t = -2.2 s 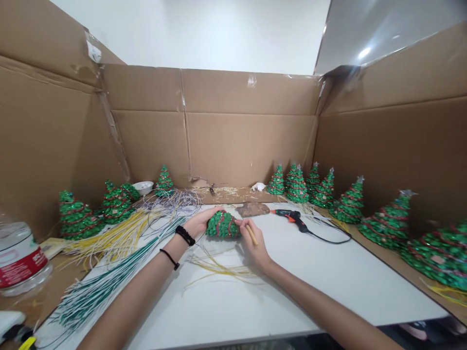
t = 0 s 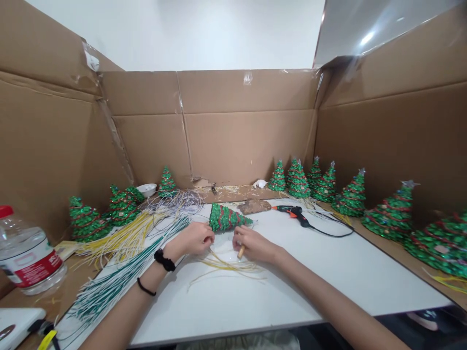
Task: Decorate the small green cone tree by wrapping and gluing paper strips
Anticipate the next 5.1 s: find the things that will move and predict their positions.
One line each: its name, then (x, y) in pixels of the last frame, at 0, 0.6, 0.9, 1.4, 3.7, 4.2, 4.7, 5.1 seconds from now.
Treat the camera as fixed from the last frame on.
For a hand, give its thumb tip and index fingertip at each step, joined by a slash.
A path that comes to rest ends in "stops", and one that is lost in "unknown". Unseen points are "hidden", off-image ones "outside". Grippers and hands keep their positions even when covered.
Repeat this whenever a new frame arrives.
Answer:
wooden-handled craft tool: (241, 252) (251, 231) (250, 234) (253, 224) (274, 210) (265, 203) (264, 208) (263, 213)
pale yellow paper strip: hidden (230, 228) (224, 225) (231, 231) (252, 228) (243, 215) stops
left hand: (209, 240)/(212, 246) (220, 226)/(222, 223) (215, 212)/(218, 216) (230, 226)/(228, 239) outside (243, 219)/(243, 225) (244, 224)/(244, 233) (240, 224)/(242, 230)
right hand: (239, 247)/(235, 248) (253, 231)/(245, 232) (239, 230)/(239, 235) (236, 222)/(230, 226) (258, 204)/(255, 202) (249, 200)/(246, 197) (249, 205)/(243, 201) (249, 208)/(245, 204)

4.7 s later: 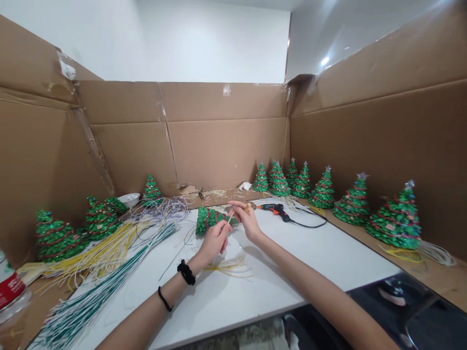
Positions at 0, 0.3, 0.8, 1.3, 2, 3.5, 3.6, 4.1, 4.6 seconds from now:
wooden-handled craft tool: (247, 207) (247, 213) (237, 219) (227, 224) (223, 226) (232, 211) (232, 211) (224, 216) (225, 217)
pale yellow paper strip: (231, 218) (229, 218) (228, 209) hidden hidden hidden hidden hidden hidden
left hand: (230, 225)/(231, 234) (226, 225)/(229, 232) (217, 218)/(218, 223) (212, 219)/(214, 223) (211, 221)/(211, 225) (211, 224)/(213, 218) (211, 225)/(213, 218) (219, 229)/(220, 223) (219, 229)/(220, 223)
right hand: (233, 206)/(228, 203) (234, 209)/(230, 206) (244, 204)/(246, 192) (225, 217)/(220, 219) (219, 221)/(216, 223) (226, 210)/(225, 213) (225, 210)/(225, 213) (222, 218)/(220, 221) (223, 219)/(221, 221)

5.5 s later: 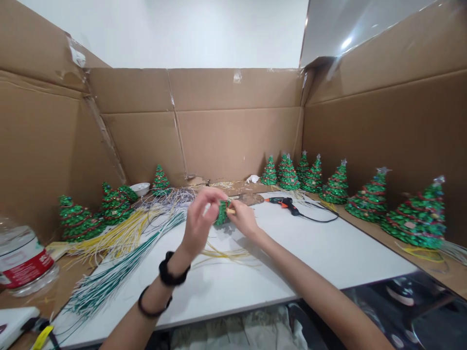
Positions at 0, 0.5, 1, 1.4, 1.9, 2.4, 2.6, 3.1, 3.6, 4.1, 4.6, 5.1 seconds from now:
wooden-handled craft tool: (231, 211) (229, 210) (230, 211) (231, 209) (229, 211) (232, 214) (231, 212) (230, 212) (233, 210) (240, 205) (238, 206) (236, 210)
right hand: (230, 210)/(228, 211) (229, 210)/(227, 211) (231, 209)/(227, 209) (229, 209)/(227, 210) (232, 210)/(225, 205) (235, 216)/(224, 206) (235, 212)/(224, 204) (228, 207)/(228, 212) (232, 206)/(232, 210) (239, 203)/(237, 206) (234, 204)/(236, 208) (230, 209)/(231, 210)

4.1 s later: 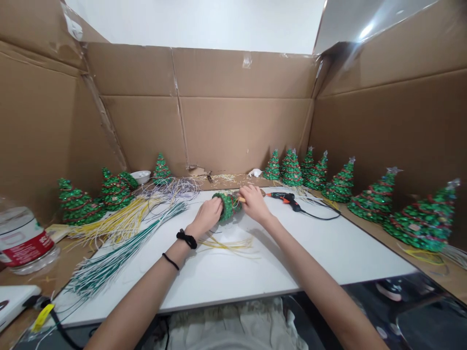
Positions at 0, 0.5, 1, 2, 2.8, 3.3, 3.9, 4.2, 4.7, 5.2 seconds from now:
wooden-handled craft tool: (242, 199) (240, 200) (237, 204) (237, 203) (235, 206) (234, 206) (233, 204) (234, 203) (237, 202) (244, 199)
right hand: (241, 197)/(239, 199) (236, 197)/(238, 202) (232, 202)/(233, 204) (232, 202)/(234, 205) (230, 204)/(232, 207) (230, 205)/(230, 204) (235, 203)/(229, 203) (232, 202)/(232, 206) (234, 197)/(236, 202) (281, 194)/(293, 192)

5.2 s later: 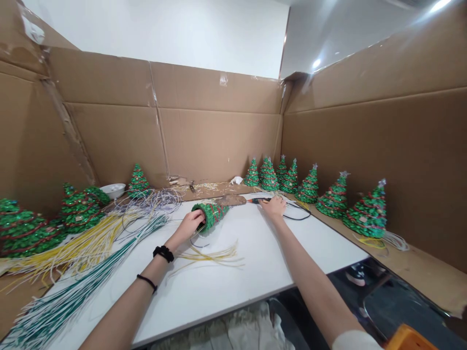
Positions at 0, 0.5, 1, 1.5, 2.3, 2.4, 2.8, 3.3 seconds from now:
wooden-handled craft tool: (227, 208) (233, 204) (240, 200) (238, 202) stops
black and orange hot glue gun: (262, 201) (259, 194) (229, 192) (226, 194) (225, 197) stops
right hand: (261, 200)/(271, 198) (258, 197)/(262, 198) (229, 198)/(231, 191) (228, 199)/(231, 193) (227, 201)/(229, 195) stops

